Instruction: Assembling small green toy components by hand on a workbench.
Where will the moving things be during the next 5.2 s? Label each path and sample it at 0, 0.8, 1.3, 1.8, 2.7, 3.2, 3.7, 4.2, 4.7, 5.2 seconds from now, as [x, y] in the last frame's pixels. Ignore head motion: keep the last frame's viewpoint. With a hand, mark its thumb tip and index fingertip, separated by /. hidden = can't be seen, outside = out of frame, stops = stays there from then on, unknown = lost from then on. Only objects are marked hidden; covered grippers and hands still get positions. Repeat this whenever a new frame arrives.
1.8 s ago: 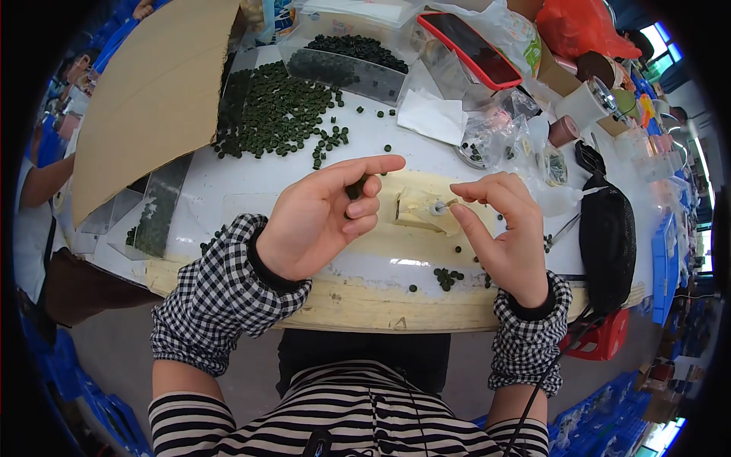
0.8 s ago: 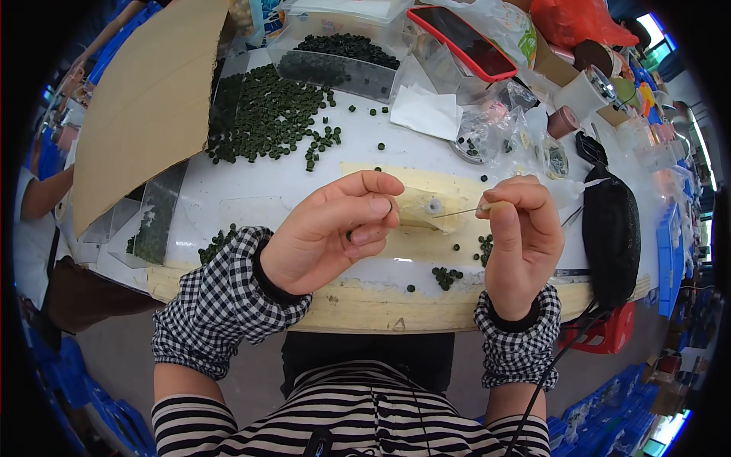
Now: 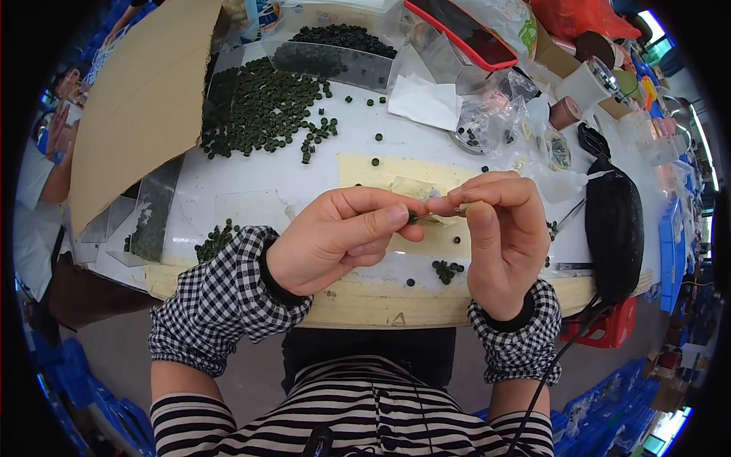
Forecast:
thin needle applicator with tan handle: [445, 214] [457, 190] [434, 187] stops
small dark green toy wheel: [411, 217] [405, 200] [401, 199] [405, 197] [404, 205] [405, 202] [406, 200] [404, 208] [400, 214] [401, 205]
handful of dark green toy parts: hidden [352, 207] [332, 206] hidden hidden [329, 206] hidden hidden hidden hidden
left hand: [392, 209]/[424, 206] [388, 202]/[413, 190] [393, 218]/[401, 192] [391, 220]/[403, 184] [390, 221]/[404, 192] [392, 218]/[399, 188] [389, 219]/[398, 191] [386, 224]/[395, 200] [385, 226]/[396, 204] [385, 221]/[393, 196]
right hand: [477, 205]/[469, 196] [476, 187]/[482, 180] [448, 203]/[449, 178] [420, 228]/[410, 195] [418, 236]/[405, 206] [422, 234]/[408, 204] [423, 233]/[409, 200] [425, 238]/[406, 209] [428, 240]/[403, 213] [420, 233]/[404, 205]

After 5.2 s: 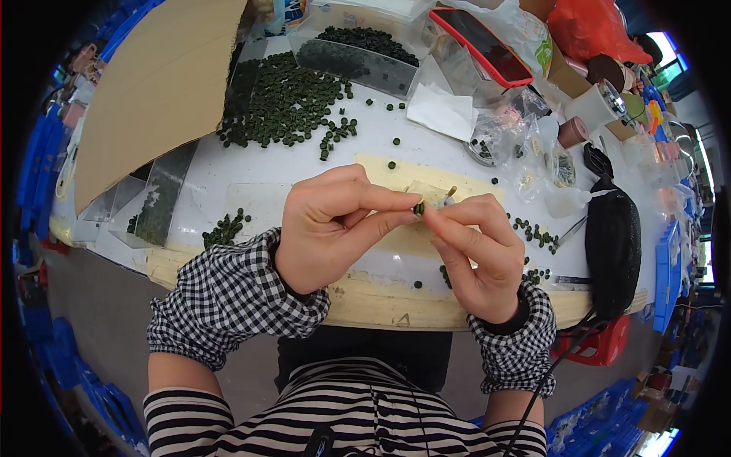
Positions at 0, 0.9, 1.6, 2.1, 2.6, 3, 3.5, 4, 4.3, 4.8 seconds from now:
thin needle applicator with tan handle: [451, 193] [451, 193] [451, 193] [451, 193] [451, 193] [451, 193] [473, 194] [468, 220] [460, 222] [454, 221]
small dark green toy wheel: [418, 208] [418, 208] [415, 213] [397, 191] [386, 189] [386, 189] [386, 189] [386, 189] hidden hidden
small dark green toy wheel: hidden hidden hidden hidden hidden hidden [402, 185] [421, 224] stops
left hand: [401, 223]/[411, 199] [399, 224]/[412, 199] [400, 225]/[411, 207] [386, 202]/[392, 183] [354, 149]/[368, 143] [373, 158]/[396, 169] [388, 176]/[416, 180] [409, 209]/[435, 216] [413, 213]/[436, 215] [414, 212]/[436, 217]
right hand: [433, 237]/[423, 208] [428, 237]/[422, 203] [433, 242]/[419, 211] [461, 211]/[462, 184] [460, 199]/[469, 172] [457, 199]/[464, 181] [485, 194]/[493, 186] [481, 216]/[486, 208] [471, 220]/[476, 212] [459, 221]/[468, 214]

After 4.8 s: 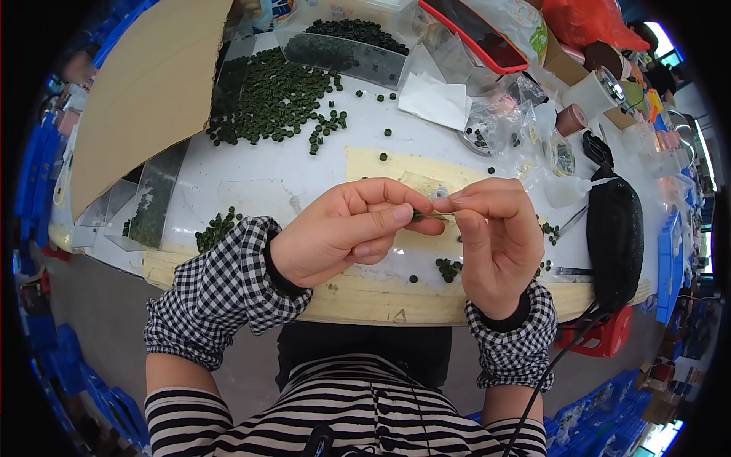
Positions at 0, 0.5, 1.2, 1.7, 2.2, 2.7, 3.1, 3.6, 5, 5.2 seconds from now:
thin needle applicator with tan handle: [445, 213] [458, 200] [454, 193] stops
small dark green toy wheel: [416, 215] [412, 212] [410, 195] [411, 196] [410, 195] [411, 197] [408, 198] [407, 199] [409, 207] [409, 191]
handful of dark green toy parts: hidden hidden [348, 195] [346, 204] [344, 201] [341, 206] [340, 207] [340, 207] [334, 211] [339, 195]
left hand: [405, 205]/[429, 209] [400, 203]/[424, 202] [398, 209]/[409, 184] [398, 207]/[410, 185] [395, 209]/[402, 180] [391, 213]/[399, 194] [394, 212]/[403, 194] [395, 211]/[405, 192] [391, 217]/[402, 201] [392, 204]/[393, 191]
right hand: [452, 213]/[461, 205] [474, 196]/[484, 194] [441, 212]/[439, 189] [427, 225]/[418, 194] [428, 224]/[420, 192] [423, 231]/[414, 195] [423, 234]/[411, 198] [422, 233]/[409, 201] [426, 236]/[410, 206] [434, 221]/[426, 186]

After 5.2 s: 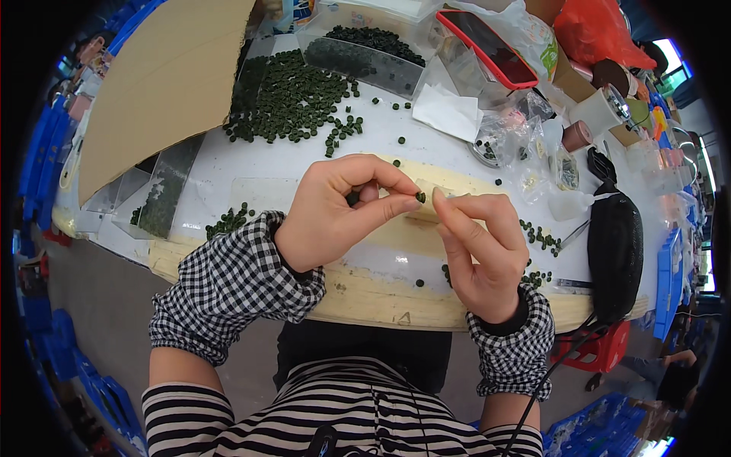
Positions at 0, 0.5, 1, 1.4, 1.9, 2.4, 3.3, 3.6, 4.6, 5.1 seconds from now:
small dark green toy wheel: [420, 197] [377, 177] stops
left hand: [403, 208]/[405, 197] [374, 167]/[385, 152] [372, 157]/[394, 160] [410, 199]/[441, 214] [319, 94]/[323, 109] [346, 104]/[332, 102] [417, 253]/[418, 223] [413, 237]/[430, 217] stops
right hand: [443, 227]/[438, 192] [455, 218]/[455, 185] [471, 200]/[483, 181] [465, 211]/[474, 191] [471, 231]/[471, 221] [470, 221]/[472, 215] [435, 238]/[440, 219] [439, 233]/[447, 219] [439, 235]/[450, 223] [442, 232]/[451, 215]

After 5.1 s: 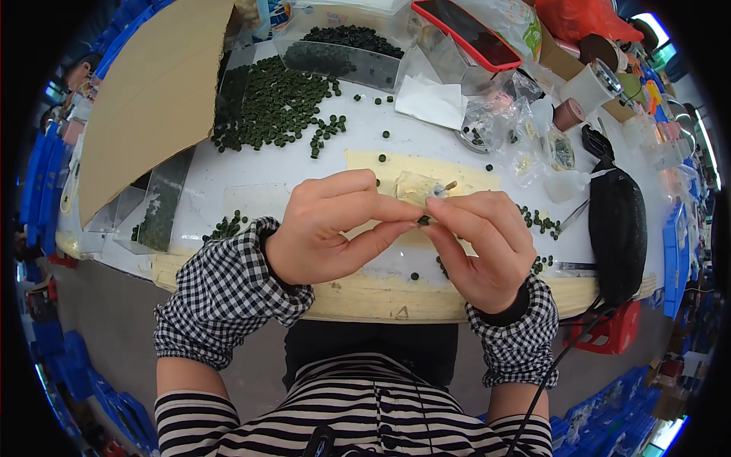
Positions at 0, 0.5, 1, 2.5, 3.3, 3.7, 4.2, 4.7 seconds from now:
thin needle applicator with tan handle: [449, 186] [449, 186] [449, 186] [467, 207] [452, 207] [450, 189] stops
small dark green toy wheel: [424, 221] [420, 227] [418, 238] [415, 212] [419, 218] [418, 217] [417, 211] [418, 218]
left hand: [396, 228]/[418, 208] [404, 249]/[426, 205] [403, 259]/[426, 222] [392, 222]/[407, 205] [392, 228]/[411, 210] [391, 226]/[413, 208] [391, 217]/[415, 195] [388, 224]/[415, 204]
right hand: [430, 224]/[436, 206] [422, 233]/[432, 226] [421, 241]/[431, 241] [488, 198]/[491, 191] [464, 196]/[470, 194] [462, 185]/[474, 184] [437, 217]/[439, 198] [433, 225]/[433, 214]

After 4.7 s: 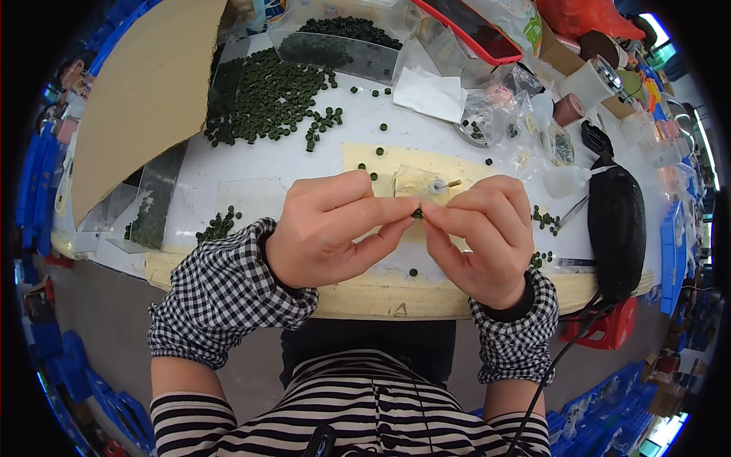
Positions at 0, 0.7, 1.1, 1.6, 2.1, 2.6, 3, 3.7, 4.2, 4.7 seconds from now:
small dark green toy wheel: [418, 213] [416, 219] [406, 184] [412, 188] [417, 192] [424, 211] [423, 232] [420, 235] [426, 221] [423, 219]
handful of dark green toy parts: hidden hidden [353, 183] [353, 187] [353, 190] hidden hidden hidden hidden [367, 204]
left hand: [387, 219]/[415, 198] [387, 224]/[413, 205] [395, 189]/[409, 191] unknown
right hand: [433, 220]/[434, 208] [431, 226]/[433, 218] [438, 213]/[440, 198] [441, 208]/[443, 194] [431, 217]/[440, 191] [429, 219]/[438, 206] [421, 237]/[435, 233] [418, 239]/[435, 238] [423, 231]/[440, 220] [418, 232]/[444, 219]

